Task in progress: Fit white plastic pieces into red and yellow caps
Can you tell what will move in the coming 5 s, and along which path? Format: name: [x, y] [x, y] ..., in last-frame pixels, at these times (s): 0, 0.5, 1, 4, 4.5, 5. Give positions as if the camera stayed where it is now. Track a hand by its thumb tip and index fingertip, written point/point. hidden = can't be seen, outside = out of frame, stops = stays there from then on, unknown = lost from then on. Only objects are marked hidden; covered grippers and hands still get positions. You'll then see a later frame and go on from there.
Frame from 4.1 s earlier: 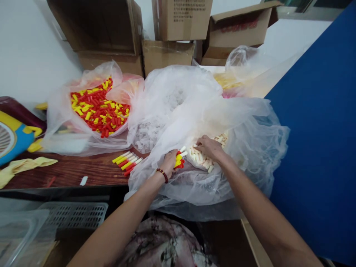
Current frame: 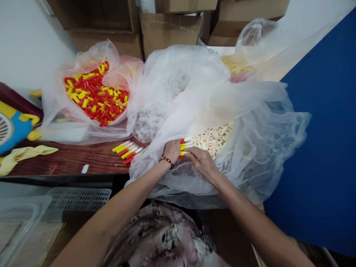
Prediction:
bunch of red and yellow caps: [183, 148] [178, 145] [179, 147] hidden [182, 144] [173, 148]
right hand: [185, 154]/[181, 154] [199, 139]/[201, 140] [191, 146]/[190, 150] [188, 151]/[183, 153] [206, 139]/[205, 142] [199, 131]/[199, 128]

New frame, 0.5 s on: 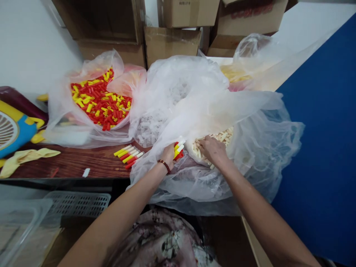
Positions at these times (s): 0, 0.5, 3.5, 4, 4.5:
right hand: [199, 145]/[201, 146] [191, 152]/[190, 155] [188, 157]/[184, 158] [206, 145]/[205, 148] [199, 138]/[199, 134]

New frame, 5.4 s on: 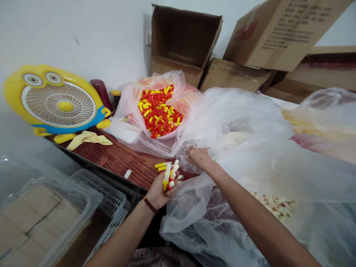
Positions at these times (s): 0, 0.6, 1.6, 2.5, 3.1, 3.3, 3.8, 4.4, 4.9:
bunch of red and yellow caps: [170, 177] [170, 176] [173, 189] [171, 208] [176, 213] [169, 209] [167, 206] [153, 188] [155, 189]
red cap with white tip: hidden [174, 163] [176, 176] [177, 192] [175, 189] [174, 189] [171, 187] [166, 179] [168, 180]
left hand: [175, 171]/[176, 175] [172, 162]/[175, 167] [176, 172]/[178, 177] [176, 187]/[180, 191] [175, 187]/[176, 194] [173, 184]/[177, 189] [170, 181]/[174, 188] [163, 184]/[164, 189] [163, 183]/[165, 189]
right hand: [188, 157]/[188, 155] [186, 157]/[186, 160] [181, 173]/[178, 176] [186, 183]/[183, 186] [181, 181]/[183, 188] [182, 183]/[179, 181] [175, 175]/[182, 182] [168, 169]/[169, 172] [167, 168]/[172, 173]

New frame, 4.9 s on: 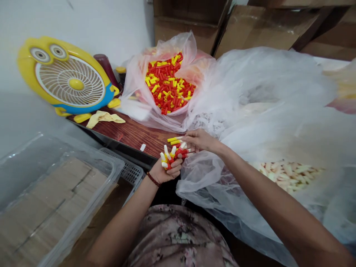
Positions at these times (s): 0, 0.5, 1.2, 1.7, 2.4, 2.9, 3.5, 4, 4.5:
bunch of red and yellow caps: [170, 157] [170, 160] [170, 158] [171, 152] [176, 152] [177, 150] [181, 155] [180, 160] [181, 161]
red cap with white tip: [181, 148] [181, 148] [179, 135] [173, 135] stops
left hand: [177, 153]/[179, 157] [177, 152]/[181, 159] [172, 146]/[177, 153] [172, 143]/[173, 152] [179, 141]/[179, 151] [179, 139]/[180, 150] [181, 140]/[184, 151] [183, 142]/[187, 151] [185, 142]/[185, 150]
right hand: [180, 139]/[185, 144] [182, 146]/[182, 146] [185, 131]/[185, 134] [220, 124]/[215, 124] [218, 120]/[218, 117] [204, 126]/[201, 120] [195, 141]/[195, 138] [190, 146]/[188, 146] [190, 144]/[187, 146]

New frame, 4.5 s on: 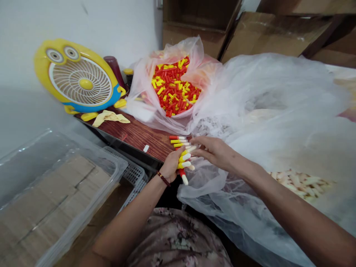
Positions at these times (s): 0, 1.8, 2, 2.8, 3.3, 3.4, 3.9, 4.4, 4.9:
bunch of red and yellow caps: [184, 164] [174, 151] [175, 152] [182, 156] [183, 161] [184, 164] [185, 166] stops
yellow cap with white tip: [186, 151] [181, 138] stops
left hand: [188, 145]/[188, 153] [177, 139]/[177, 146] unknown
right hand: [193, 148]/[191, 149] [207, 129]/[204, 130] [219, 128]/[215, 127] [194, 142]/[191, 145] [199, 144]/[195, 145] [200, 146]/[195, 146] [197, 149]/[194, 146] [194, 148]/[190, 146] [190, 145]/[194, 152]

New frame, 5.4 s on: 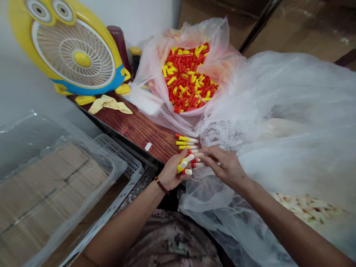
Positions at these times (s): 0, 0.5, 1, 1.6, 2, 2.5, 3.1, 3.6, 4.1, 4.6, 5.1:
bunch of red and yellow caps: [185, 165] [190, 168] [180, 154] [188, 160] [190, 165] [194, 168] [194, 167] [192, 166] [177, 155] [183, 154] [182, 154]
red cap with white tip: [196, 156] [191, 156] [188, 144] hidden hidden hidden hidden hidden hidden hidden hidden
colored cap with white tip: hidden hidden hidden [190, 154] [194, 155] [196, 156] [194, 158] [194, 158] [188, 148] [196, 149] [196, 149]
left hand: [190, 150]/[192, 160] [186, 146]/[187, 154] [175, 137]/[177, 146] [186, 139]/[186, 151] [191, 143]/[191, 155] [194, 145]/[192, 155] [190, 145]/[191, 152] [189, 148]/[191, 153] [175, 135]/[180, 144] [179, 138]/[184, 148] [179, 143]/[185, 151]
right hand: [203, 157]/[197, 153] [199, 158]/[193, 157] [202, 139]/[201, 141] [205, 148]/[205, 146] [208, 162]/[202, 158] [204, 166]/[197, 160] [205, 166]/[198, 162] [198, 160]/[199, 169] [199, 143]/[198, 147] [228, 144]/[228, 144] [230, 136]/[229, 138]

